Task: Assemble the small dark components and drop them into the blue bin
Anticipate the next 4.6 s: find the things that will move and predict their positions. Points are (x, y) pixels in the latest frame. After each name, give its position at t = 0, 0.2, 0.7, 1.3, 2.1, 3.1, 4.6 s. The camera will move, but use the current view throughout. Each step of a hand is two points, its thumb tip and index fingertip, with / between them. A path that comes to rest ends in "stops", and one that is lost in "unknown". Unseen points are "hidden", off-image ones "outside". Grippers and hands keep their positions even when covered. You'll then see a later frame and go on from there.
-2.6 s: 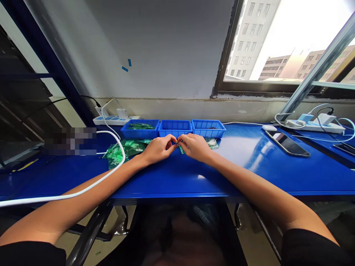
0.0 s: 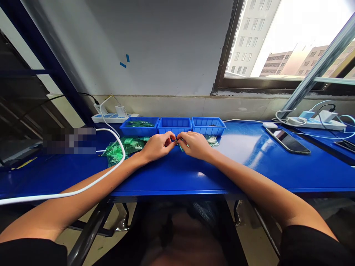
left hand: (176, 143)/(174, 142) (177, 142)/(175, 143) (177, 141)/(175, 143) (176, 141)/(176, 142) (176, 141)/(176, 141) (175, 142)/(175, 140) (171, 136)/(171, 139)
right hand: (178, 141)/(177, 141) (179, 141)/(177, 140) (178, 141)/(177, 142) (177, 141)/(180, 141) (180, 139)/(178, 140) (179, 139)/(178, 140) (182, 134)/(182, 136)

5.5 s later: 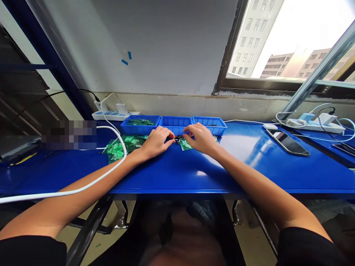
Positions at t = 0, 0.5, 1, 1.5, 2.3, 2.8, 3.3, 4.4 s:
right hand: (185, 134)/(184, 133) (179, 140)/(178, 141) stops

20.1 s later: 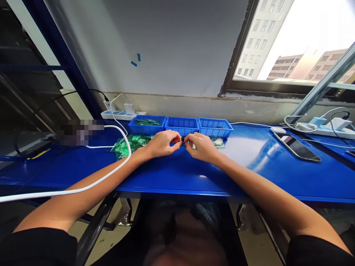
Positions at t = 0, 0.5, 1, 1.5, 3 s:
left hand: (180, 144)/(178, 145) (180, 144)/(179, 145) (182, 143)/(180, 145) (182, 146)/(180, 147) (167, 152)/(167, 147)

